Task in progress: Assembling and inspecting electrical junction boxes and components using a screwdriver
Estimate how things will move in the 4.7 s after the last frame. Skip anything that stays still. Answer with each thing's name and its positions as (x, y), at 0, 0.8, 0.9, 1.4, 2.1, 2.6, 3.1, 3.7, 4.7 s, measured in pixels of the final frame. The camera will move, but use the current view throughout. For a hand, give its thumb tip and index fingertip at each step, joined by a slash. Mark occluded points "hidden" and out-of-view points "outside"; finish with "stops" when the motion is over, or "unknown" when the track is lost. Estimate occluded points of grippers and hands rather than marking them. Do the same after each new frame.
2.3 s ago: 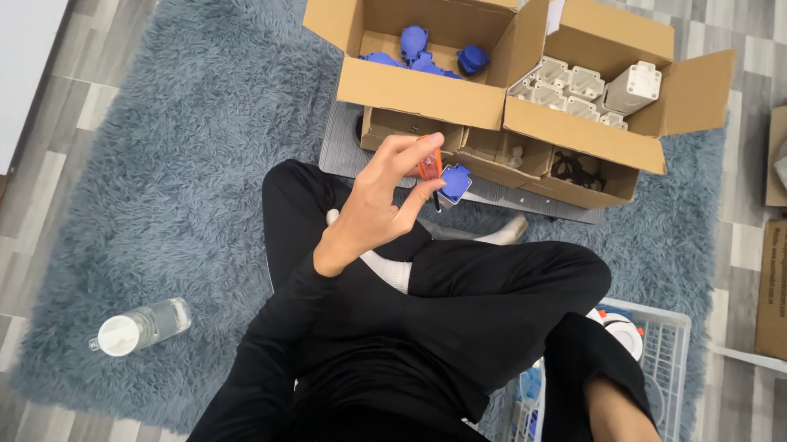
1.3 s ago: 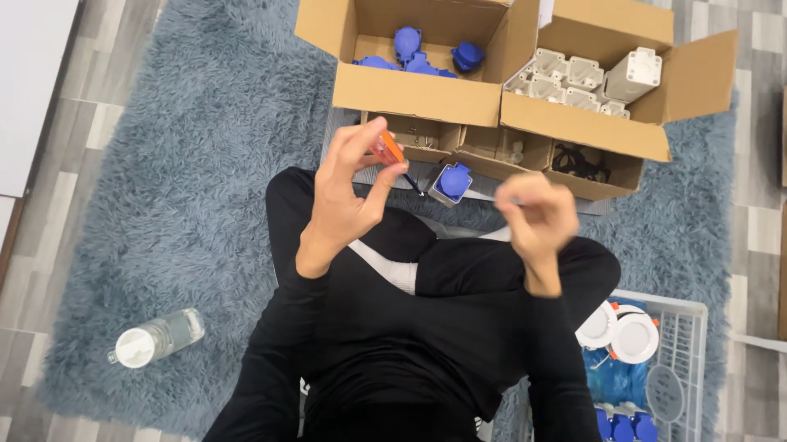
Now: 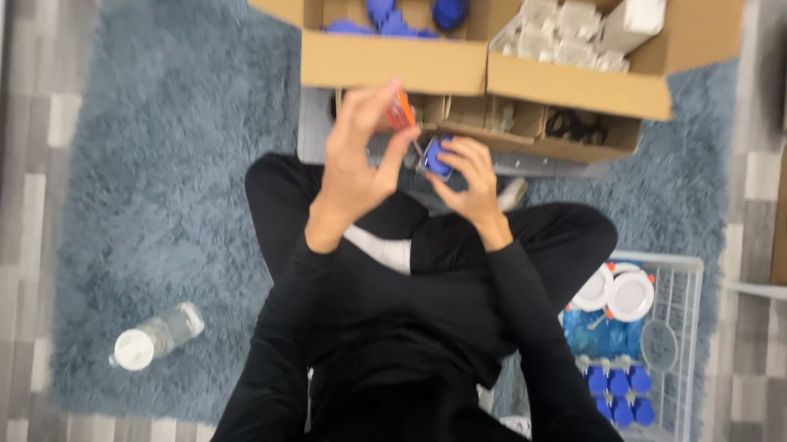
orange-handled screwdriver: (403, 119) (431, 126) (432, 123) (434, 130) (436, 130) (439, 129) (445, 129) (440, 130) (440, 135)
left hand: (416, 134)/(399, 86) (436, 125)/(448, 87) (445, 131)/(451, 90) (436, 130)/(452, 89) (455, 141)/(452, 90) (431, 134)/(456, 90) (461, 141)/(467, 94) (455, 141)/(463, 98) (460, 146)/(459, 99)

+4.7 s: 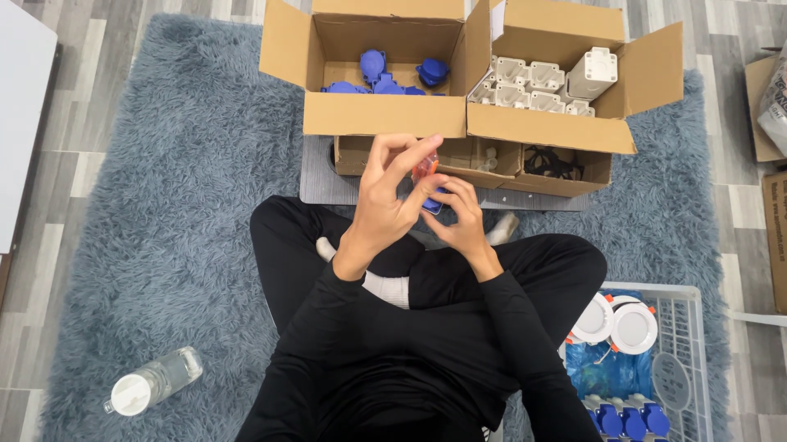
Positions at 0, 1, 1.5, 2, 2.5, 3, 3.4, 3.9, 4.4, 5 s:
left hand: (445, 177)/(439, 136) (446, 177)/(446, 136) (437, 172)/(446, 136) (425, 168)/(436, 129) (441, 172)/(447, 132) (449, 178)/(444, 134) (432, 171)/(448, 133) (443, 174)/(447, 138) stops

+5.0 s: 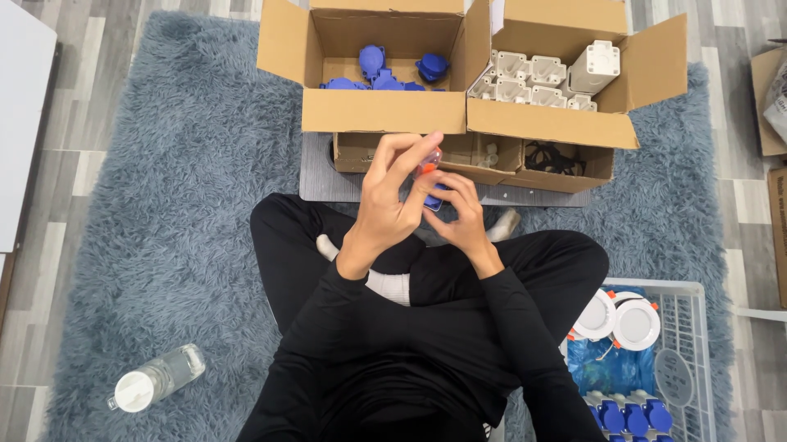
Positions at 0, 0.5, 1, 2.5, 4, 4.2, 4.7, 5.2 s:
orange-handled screwdriver: (428, 163) (425, 165) (424, 163) (427, 160) (426, 158) (424, 163) (419, 159) (350, 138)
left hand: (440, 172)/(442, 135) (440, 171)/(438, 134) (442, 172)/(437, 131) (437, 169)/(439, 129) (431, 166)/(440, 129) (441, 174)/(436, 132) (423, 176)/(424, 128) (356, 146)/(320, 119)

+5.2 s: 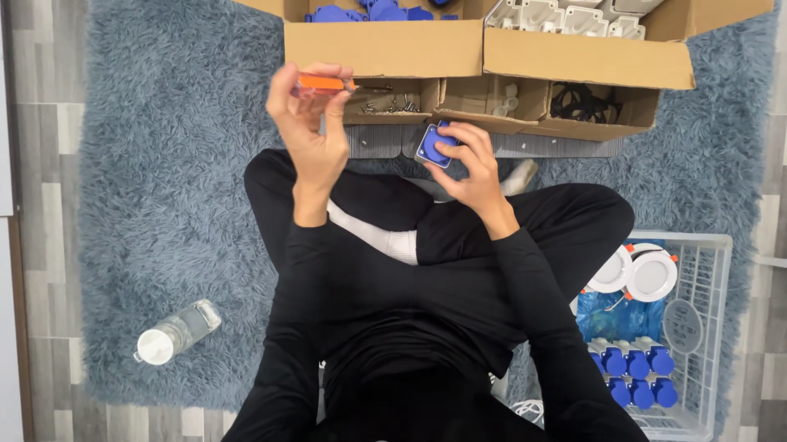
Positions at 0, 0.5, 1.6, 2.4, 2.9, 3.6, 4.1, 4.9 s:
orange-handled screwdriver: (337, 85) (330, 90) (339, 164) (335, 170) (339, 167) (301, 154) (315, 151) (364, 124)
small metal screw: hidden hidden (453, 156) (454, 159) (458, 163) (403, 170) (401, 169) (411, 157)
left hand: (347, 93)/(295, 64) (338, 93)/(276, 70) (345, 163)/(243, 139) (342, 172)/(244, 149) (347, 168)/(247, 141) (315, 153)/(210, 128) (332, 152)/(243, 116) (387, 139)/(335, 92)
right hand: (428, 164)/(438, 149) (426, 162)/(437, 146) (451, 163)/(452, 144) (463, 162)/(464, 150) (462, 166)/(465, 157) (446, 174)/(429, 153) (425, 162)/(431, 134) (425, 164)/(434, 137)

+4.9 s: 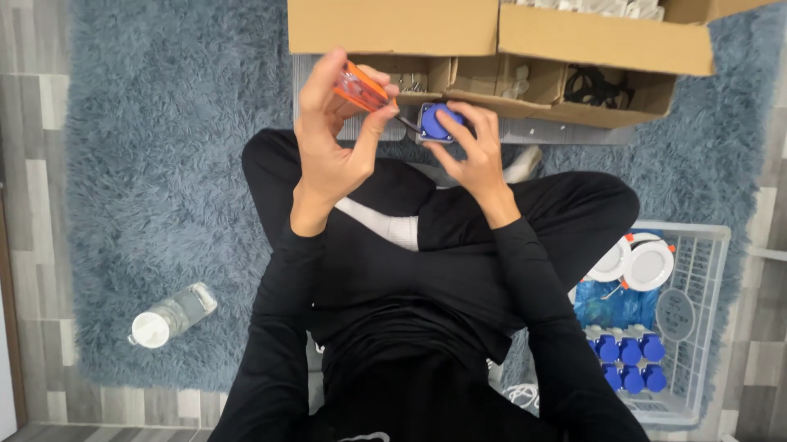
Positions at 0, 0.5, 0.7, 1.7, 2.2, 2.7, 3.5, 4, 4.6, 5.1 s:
orange-handled screwdriver: (373, 96) (428, 105) (432, 106) (438, 108) (438, 112) (445, 116) stops
left hand: (395, 114)/(345, 58) (463, 128)/(443, 63) (457, 116)/(454, 66) (461, 120)/(461, 68) (463, 129)/(456, 70) (448, 123)/(469, 75) (467, 126)/(470, 73) (473, 131)/(472, 77) (467, 123)/(474, 73) (461, 124)/(469, 72)

